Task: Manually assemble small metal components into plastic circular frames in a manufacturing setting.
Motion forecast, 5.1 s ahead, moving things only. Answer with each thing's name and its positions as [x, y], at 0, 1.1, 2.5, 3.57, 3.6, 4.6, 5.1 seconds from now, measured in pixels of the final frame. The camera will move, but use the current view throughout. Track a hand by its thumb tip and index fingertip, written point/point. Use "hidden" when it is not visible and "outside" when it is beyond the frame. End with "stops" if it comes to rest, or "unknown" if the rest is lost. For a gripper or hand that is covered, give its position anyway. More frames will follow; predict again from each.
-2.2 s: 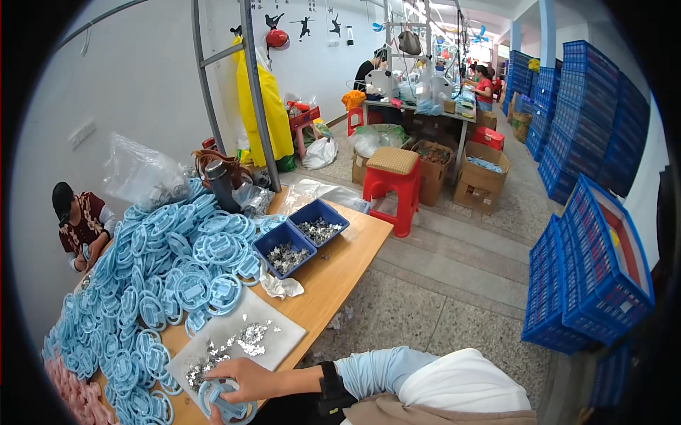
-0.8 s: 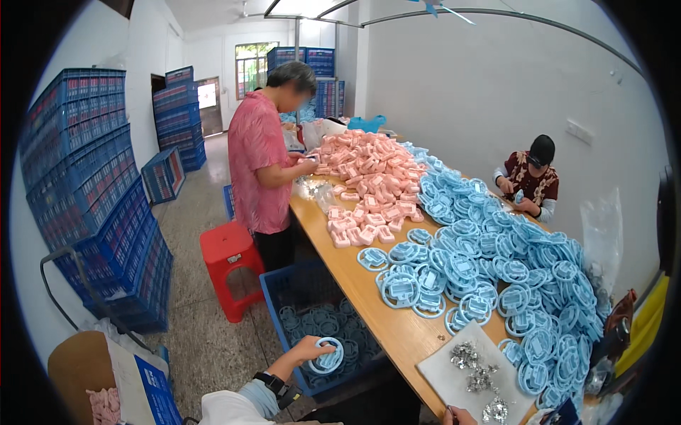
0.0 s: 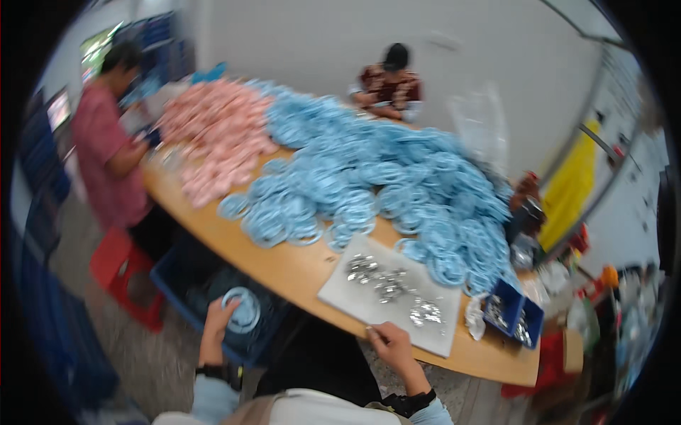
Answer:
light blue plastic ring frame: [233, 206] [226, 207] [285, 310] [334, 306] [335, 307] [345, 309] [346, 305]
thin metal hand tool: [378, 334] [371, 333] hidden [352, 298] [353, 299] [367, 301] [359, 295]
left hand: [238, 301]/[238, 299] [232, 210]/[223, 195] [274, 299]/[280, 294] [331, 292]/[334, 288] [332, 293]/[335, 288] [348, 292]/[350, 289] [348, 297]/[350, 290]
right hand: [371, 332]/[371, 328] [369, 333]/[367, 329] [336, 263]/[336, 263] [350, 300]/[351, 293] [351, 301]/[351, 294] [357, 303]/[357, 294] [364, 311]/[364, 290]

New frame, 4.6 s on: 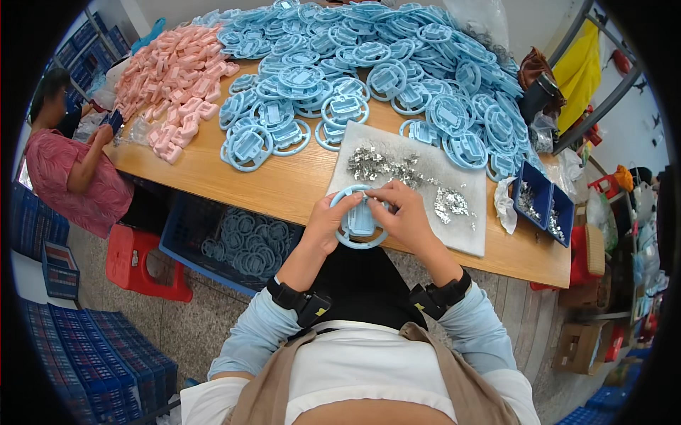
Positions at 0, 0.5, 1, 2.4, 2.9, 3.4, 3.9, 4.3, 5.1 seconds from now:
thin metal hand tool: [383, 203] [372, 196] [369, 203] [439, 177] [442, 171] [422, 200] [406, 193] [372, 194] hidden
left hand: [359, 195]/[361, 192] [359, 201]/[361, 192] [358, 202]/[359, 194] [347, 204]/[358, 201] [351, 200]/[353, 195] [351, 204]/[351, 193] [363, 206]/[362, 195] [362, 205]/[361, 196] [356, 200]/[358, 194]
right hand: [371, 207]/[370, 197] [381, 215]/[376, 189] [382, 230]/[372, 200] [441, 181]/[438, 175] [444, 185]/[445, 182] [420, 206]/[419, 200] [399, 199]/[402, 195] [373, 198]/[375, 193] [384, 228]/[372, 202]

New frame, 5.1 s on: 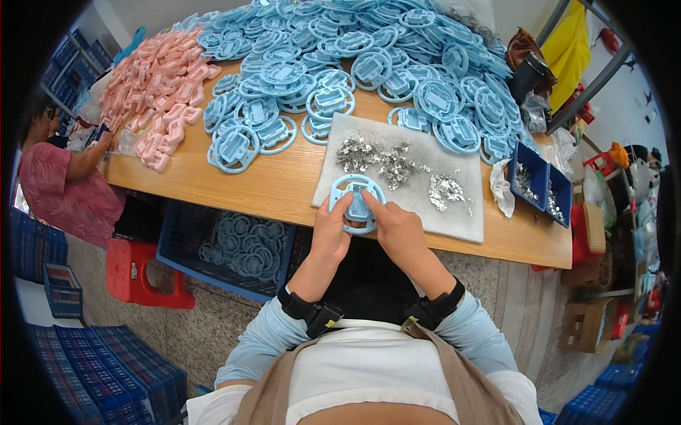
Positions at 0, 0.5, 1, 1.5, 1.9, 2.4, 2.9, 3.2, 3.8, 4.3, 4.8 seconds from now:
light blue plastic ring frame: [358, 204] [357, 204] [357, 203] [366, 213] [371, 227] [367, 217] [370, 227] [377, 222] [372, 223] [364, 218] [352, 217]
thin metal hand tool: hidden hidden hidden [396, 197] [393, 196] [427, 159] [422, 157] [406, 177] [395, 183] [369, 205] [392, 191]
left hand: [349, 193]/[350, 187] [350, 193]/[350, 188] [349, 193]/[351, 186] [350, 199]/[362, 198] [361, 206]/[368, 209] [360, 197]/[361, 194] [367, 202]/[367, 195] [383, 199]/[383, 194] [372, 195]/[373, 192] [360, 193]/[360, 185] [341, 200]/[336, 181]
right hand: [379, 220]/[365, 194] [376, 223]/[368, 193] [377, 212]/[371, 187] [386, 203]/[381, 190] [391, 216]/[381, 200] [423, 171]/[422, 159] [412, 170]/[413, 172] [386, 181]/[386, 185] [381, 193]/[383, 188] [376, 210]/[377, 195] [362, 207]/[364, 182]

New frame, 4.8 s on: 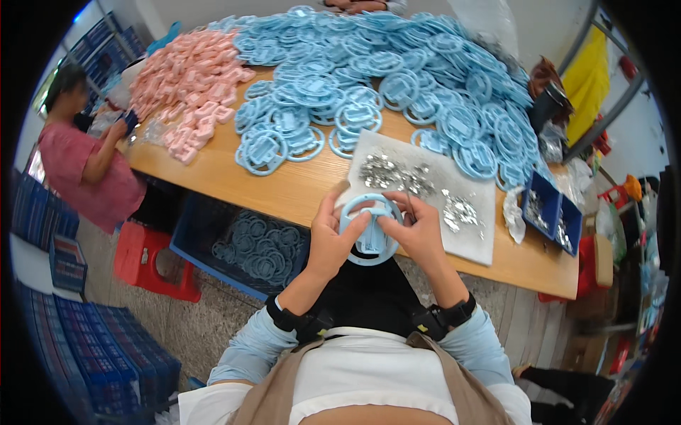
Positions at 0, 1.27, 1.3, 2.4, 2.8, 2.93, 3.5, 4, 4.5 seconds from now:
light blue plastic ring frame: [263, 150] [265, 152] [267, 152] [345, 216] [355, 219] [358, 221] [369, 229] stops
thin metal hand tool: [410, 207] [409, 234] [417, 226] [390, 225] [402, 210] [400, 209] [375, 231] [385, 231] [397, 209]
left hand: [362, 211]/[358, 193] [265, 147]/[248, 131] [267, 148]/[249, 131] [339, 202]/[343, 197] [346, 202]/[353, 202] [347, 201]/[357, 203] [359, 204]/[369, 208] [370, 209]/[371, 212] [368, 211]/[371, 211]
right hand: [381, 220]/[384, 197] [396, 239]/[396, 232] [405, 229]/[405, 222] [405, 218]/[405, 213] [401, 216]/[403, 214] [397, 215]/[399, 211] [385, 221]/[381, 207] [380, 225]/[380, 215] [380, 222]/[376, 212]

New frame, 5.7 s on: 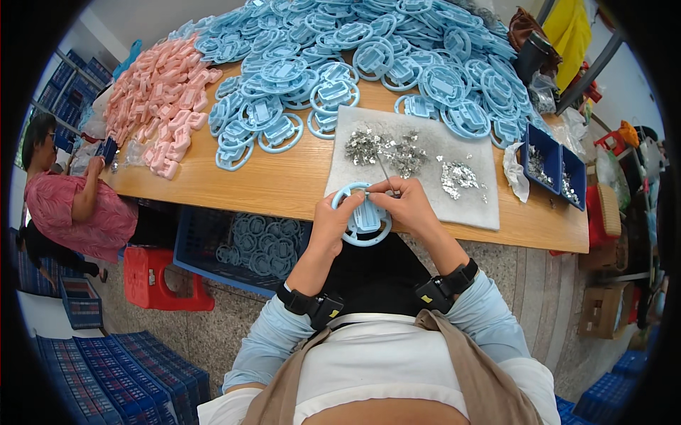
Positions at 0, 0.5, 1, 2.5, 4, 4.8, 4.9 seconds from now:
light blue plastic ring frame: [363, 214] [361, 210] [358, 205] [381, 235] [365, 207] [365, 209] [362, 199]
thin metal hand tool: [385, 177] [380, 185] hidden [404, 203] [370, 179] [373, 196] [373, 182]
left hand: [360, 194]/[362, 193] [358, 197]/[359, 193] [355, 194]/[355, 190] [378, 230]/[381, 221] [363, 199]/[358, 191] [356, 195]/[356, 187] [353, 187]/[355, 179]
right hand: [373, 198]/[369, 193] [377, 196]/[374, 177] [384, 217]/[370, 195] [400, 219]/[391, 204] [374, 189]/[376, 186] [375, 198]/[369, 181] [377, 192]/[369, 171]

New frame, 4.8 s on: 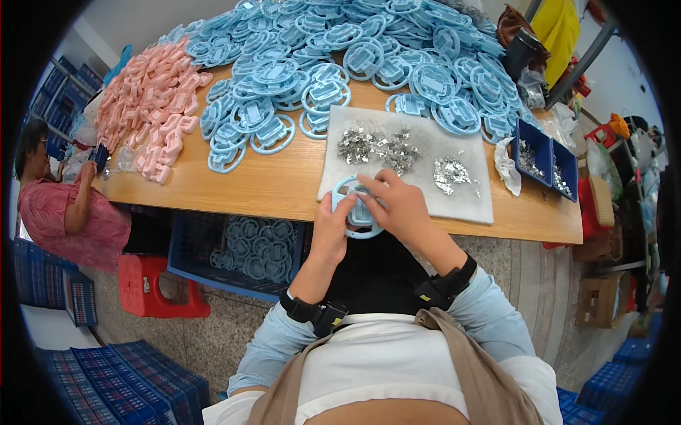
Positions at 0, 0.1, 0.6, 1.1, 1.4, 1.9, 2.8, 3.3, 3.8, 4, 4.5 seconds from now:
light blue plastic ring frame: [360, 207] [356, 198] [354, 196] [353, 196] [357, 201] [380, 210] [369, 209] [399, 207] [404, 221] [407, 215] [407, 223]
thin metal hand tool: [367, 194] [367, 181] [379, 184] [391, 186] [398, 188] [417, 198] [393, 128] [431, 146] [433, 175] [432, 181] [418, 204]
left hand: [350, 194]/[350, 186] [347, 186]/[349, 178] [345, 184]/[347, 176] [346, 185]/[346, 178] [343, 187]/[348, 180] [368, 190]/[376, 189] [363, 188]/[365, 190] [408, 188]/[403, 179] [406, 191]/[404, 184] [402, 187]/[401, 180] [407, 199]/[404, 188]
right hand: [369, 196]/[364, 179] [372, 190]/[363, 169] [376, 206]/[362, 186] [368, 209]/[357, 185] [390, 194]/[386, 176] [414, 205]/[409, 188] [404, 138]/[405, 136] [417, 168]/[415, 168] [419, 194]/[419, 187] [422, 201]/[423, 194] [422, 219]/[424, 205]

